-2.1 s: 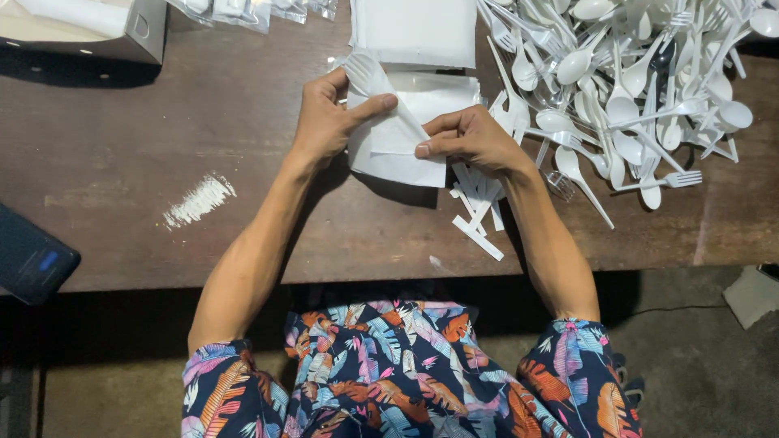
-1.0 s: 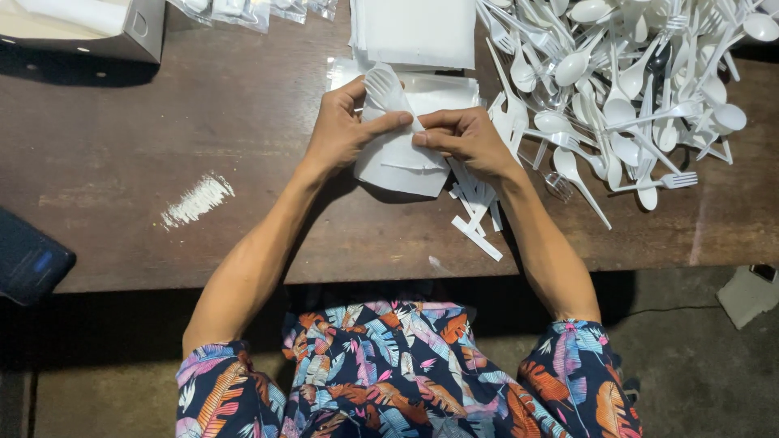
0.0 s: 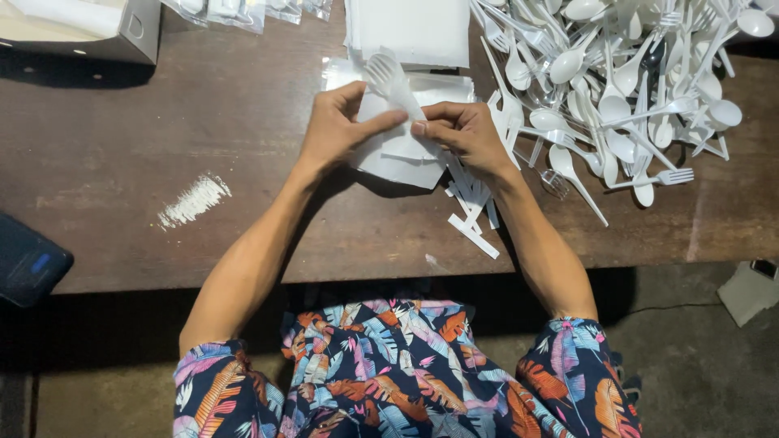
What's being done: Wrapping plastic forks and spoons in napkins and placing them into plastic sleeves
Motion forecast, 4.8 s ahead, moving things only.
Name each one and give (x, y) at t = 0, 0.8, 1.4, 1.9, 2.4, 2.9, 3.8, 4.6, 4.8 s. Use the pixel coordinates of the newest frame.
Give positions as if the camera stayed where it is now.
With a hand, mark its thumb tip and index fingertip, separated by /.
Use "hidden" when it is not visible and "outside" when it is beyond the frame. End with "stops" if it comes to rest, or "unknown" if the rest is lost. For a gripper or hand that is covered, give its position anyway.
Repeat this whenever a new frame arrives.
white plastic fork and spoon set: (404, 105) (441, 73) (427, 82) (411, 99) (395, 119) (355, 89) (383, 110) (392, 113) (392, 112)
white paper napkin: (399, 136) (418, 94) (408, 114) (403, 121) (402, 125) (377, 92) (399, 104) (411, 118) (408, 119)
left hand: (400, 116)/(392, 95) (370, 103)/(365, 90) (389, 116)/(393, 94) (397, 117)/(388, 98) (406, 122)/(401, 113) (368, 90)/(360, 110) (397, 108)/(383, 102) (407, 115)/(394, 98) (408, 114)/(394, 98)
right hand: (415, 129)/(411, 119) (440, 95)/(442, 83) (436, 111)/(432, 100) (417, 117)/(417, 104) (403, 132)/(400, 123) (392, 150)/(426, 85) (404, 130)/(408, 104) (429, 97)/(429, 120) (433, 93)/(430, 112)

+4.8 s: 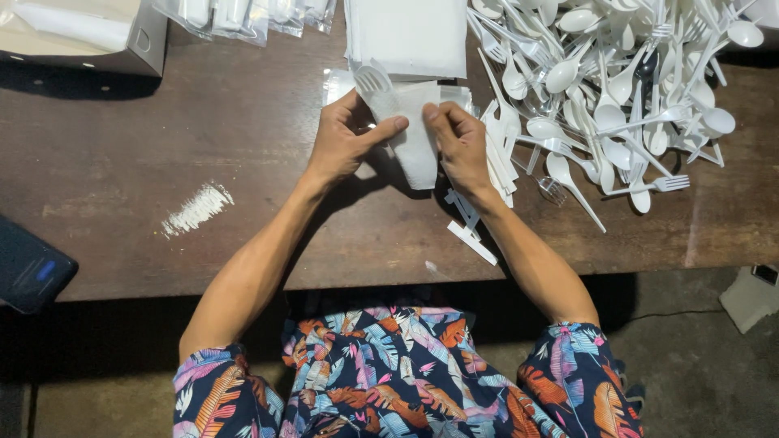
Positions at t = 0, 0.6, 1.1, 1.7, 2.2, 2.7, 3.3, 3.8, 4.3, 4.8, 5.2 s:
white plastic fork and spoon set: (393, 122) (394, 119) (394, 124) (405, 125) (404, 119) (408, 115) (398, 125) (379, 111) (393, 133) (407, 151) (420, 133)
white paper napkin: (409, 128) (395, 123) (394, 128) (406, 132) (403, 128) (407, 123) (399, 134) (381, 119) (390, 140) (402, 156) (417, 135)
left hand: (409, 124)/(395, 108) (413, 125)/(390, 108) (407, 129)/(393, 102) (406, 119)/(395, 92) (396, 102)/(391, 90) (395, 101)/(392, 100) (401, 118)/(393, 104) (390, 95)/(399, 107) (410, 123)/(410, 138) (430, 164)/(422, 166) (427, 150)/(416, 172)
right hand: (433, 103)/(430, 122) (397, 139)/(409, 110) (401, 148)/(399, 123) (401, 140)/(399, 120) (392, 151)/(391, 133) (394, 144)/(397, 130) (392, 162)/(388, 144) (383, 169)/(377, 153) (419, 125)/(414, 114) (413, 132)/(420, 132) (423, 119)/(428, 113)

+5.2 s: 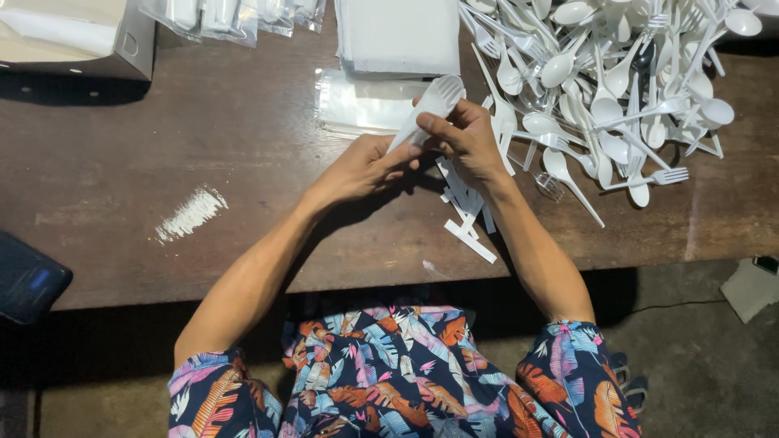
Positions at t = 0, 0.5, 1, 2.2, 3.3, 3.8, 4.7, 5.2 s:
white plastic fork and spoon set: (413, 131) (425, 117) (454, 94) (491, 70) (441, 119) (421, 132) (518, 59) (489, 77)
white paper napkin: (410, 134) (421, 120) (448, 98) (483, 74) (435, 125) (415, 138) (509, 60) (480, 80)
clear plastic sleeve: (389, 106) (389, 106) (389, 106) (392, 108) (387, 111) (383, 127) (372, 121) (371, 124)
left hand: (420, 148)/(410, 171) (409, 134)/(410, 159) (407, 138)/(414, 160) (404, 125)/(396, 127) (388, 110)/(392, 108) (393, 115)/(383, 107) (375, 105)/(373, 100) (383, 115)/(380, 104)
right hand: (416, 117)/(421, 111) (432, 102)/(439, 99) (464, 80)/(466, 72) (511, 56)/(512, 54) (445, 110)/(440, 92) (420, 124)/(420, 101) (543, 58)/(540, 34) (509, 72)/(512, 54)

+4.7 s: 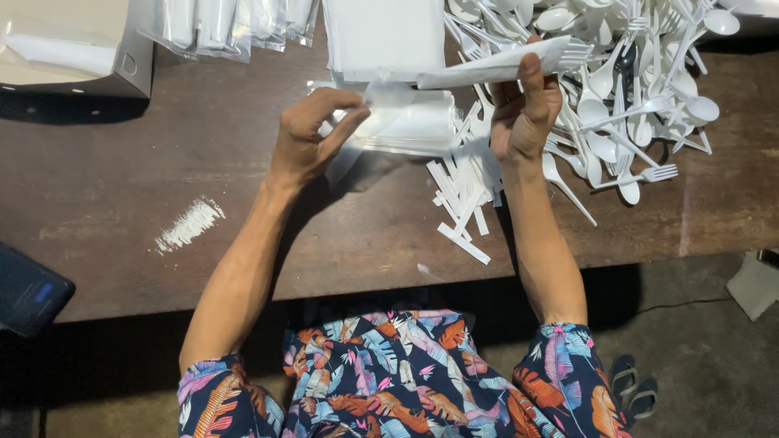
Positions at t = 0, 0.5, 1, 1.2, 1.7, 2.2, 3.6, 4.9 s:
white plastic fork and spoon set: (504, 67) (477, 85) (462, 93) (456, 95) (432, 110) (410, 123) (388, 127) (394, 107)
white paper napkin: (495, 68) (468, 88) (455, 96) (449, 98) (428, 113) (407, 124) (385, 127) (387, 109)
clear plastic sleeve: (364, 131) (363, 134) (357, 145) (357, 144) (358, 141) (364, 142) (378, 127) (387, 106)
left hand: (366, 116)/(364, 111) (374, 125)/(371, 114) (382, 142)/(373, 115) (386, 153)/(377, 104) (390, 142)/(391, 114) (389, 144)/(392, 128) (381, 131)/(376, 117) (313, 82)/(292, 52)
right hand: (527, 65)/(525, 42) (495, 80)/(498, 62) (480, 88)/(482, 69) (468, 94)/(472, 76) (447, 111)/(449, 93) (421, 122)/(428, 101) (405, 131)/(408, 122) (451, 94)/(457, 92)

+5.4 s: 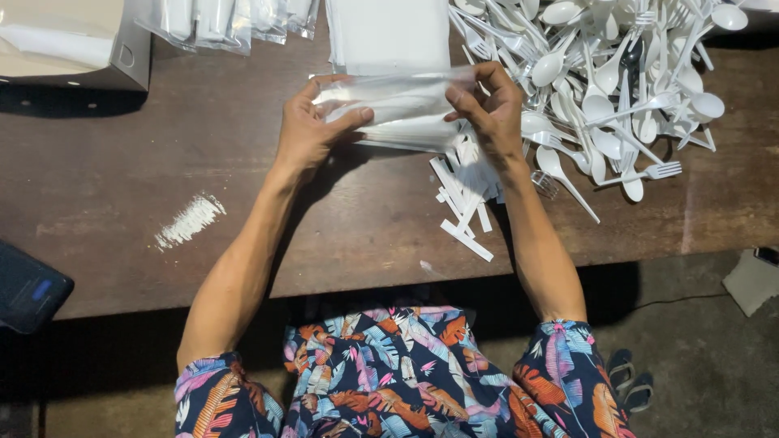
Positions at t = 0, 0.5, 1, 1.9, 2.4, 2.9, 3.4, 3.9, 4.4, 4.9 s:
white plastic fork and spoon set: (396, 106) (402, 110) (403, 117) (407, 117) (407, 120) (416, 120) (412, 112) (413, 88) (430, 88) (419, 97)
white paper napkin: (391, 107) (396, 111) (398, 118) (401, 117) (401, 121) (410, 120) (406, 113) (407, 92) (427, 94) (415, 103)
clear plastic sleeve: (396, 101) (395, 104) (400, 107) (405, 109) (405, 113) (414, 116) (411, 109) (411, 84) (428, 84) (418, 95)
paper-wrapped toothpick: hidden hidden hidden (496, 133) (512, 120) (468, 97) (428, 91) hidden hidden hidden
left hand: (370, 114)/(355, 84) (373, 122)/(358, 87) (380, 120)/(363, 89) (386, 123)/(368, 95) (385, 128)/(369, 97) (387, 129)/(373, 98) (387, 127)/(375, 95) (380, 113)/(363, 88) (380, 124)/(386, 107) (396, 138)/(385, 136)
right hand: (453, 89)/(463, 80) (473, 75)/(471, 81) (553, 65)/(570, 69) (506, 152)/(508, 148) (536, 135)/(535, 128) (500, 102)/(507, 90) (482, 88)/(483, 46) (450, 88)/(466, 73) (444, 62)/(465, 19) (427, 81)/(436, 47)

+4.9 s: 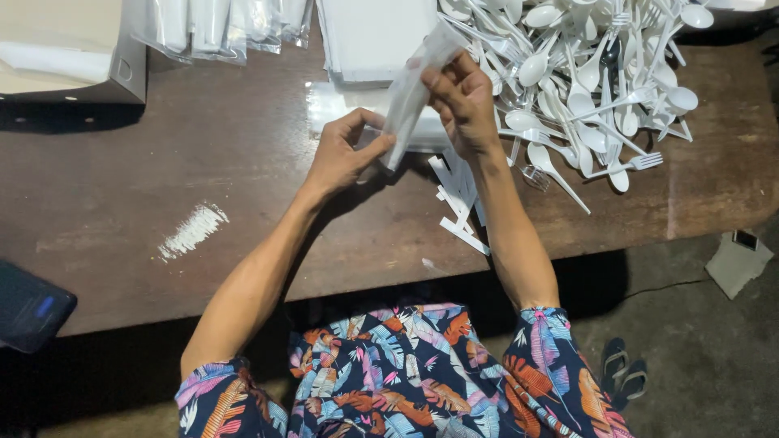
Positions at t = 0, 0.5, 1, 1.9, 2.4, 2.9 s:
white plastic fork and spoon set: (416, 97) (411, 102) (405, 102) (410, 113) (412, 123) (378, 82)
white paper napkin: (413, 103) (410, 108) (405, 109) (408, 120) (409, 129) (378, 90)
clear plastic sleeve: (415, 96) (406, 100) (398, 100) (410, 107) (411, 117) (378, 74)
left hand: (395, 138)/(385, 136) (396, 145)/(394, 118) (400, 144)/(389, 129) (404, 160)/(403, 146) (401, 168)/(399, 155) (380, 129)/(380, 120)
right hand: (423, 81)/(429, 50) (416, 107)/(430, 48) (401, 117)/(411, 68) (421, 87)/(422, 63) (428, 80)/(433, 61) (384, 113)/(379, 106)

